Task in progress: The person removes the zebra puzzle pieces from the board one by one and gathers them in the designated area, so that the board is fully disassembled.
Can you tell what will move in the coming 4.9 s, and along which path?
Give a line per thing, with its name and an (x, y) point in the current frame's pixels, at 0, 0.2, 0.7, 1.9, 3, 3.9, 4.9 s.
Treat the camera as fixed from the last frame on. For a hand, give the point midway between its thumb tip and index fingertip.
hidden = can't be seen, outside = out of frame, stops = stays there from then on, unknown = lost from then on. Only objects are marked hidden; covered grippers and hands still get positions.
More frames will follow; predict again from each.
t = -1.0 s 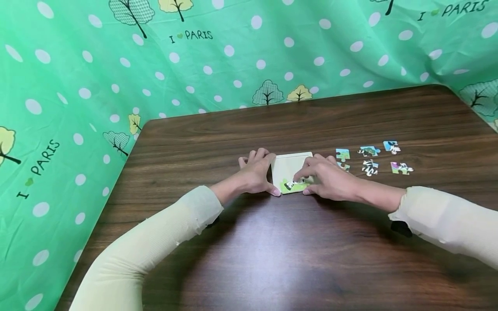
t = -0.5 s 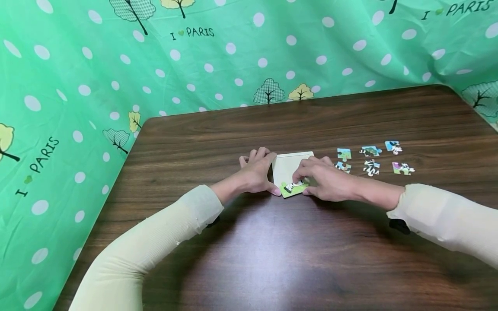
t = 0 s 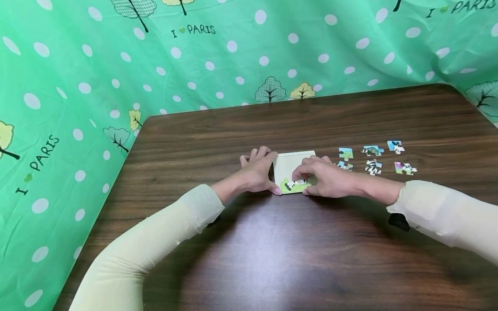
green corner puzzle piece with zebra legs: (287, 187) (288, 188) (288, 178) (285, 176) (284, 178) (286, 174) (287, 182)
green edge puzzle piece with zebra hooves: (300, 185) (300, 185) (300, 177) (298, 176) (296, 180) (298, 173) (318, 174)
green grass corner puzzle piece: hidden hidden (310, 175) (309, 176) hidden hidden (328, 173)
right hand: (307, 190) (307, 190) (304, 179) (301, 179) (299, 182) (301, 174) (323, 174)

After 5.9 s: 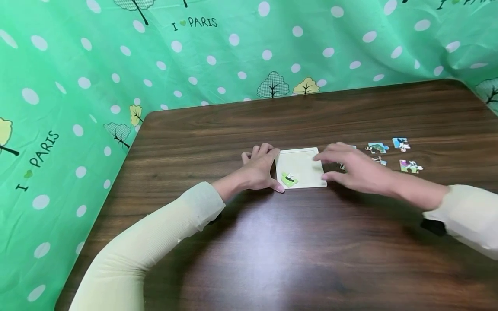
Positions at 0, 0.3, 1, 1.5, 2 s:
green corner puzzle piece with zebra legs: (289, 180) (289, 180) (333, 177) (357, 182) (357, 182)
green edge puzzle piece with zebra hooves: (370, 178) (386, 180) (390, 182) stops
right hand: (325, 171) (295, 181) (337, 180) (409, 185) (420, 186)

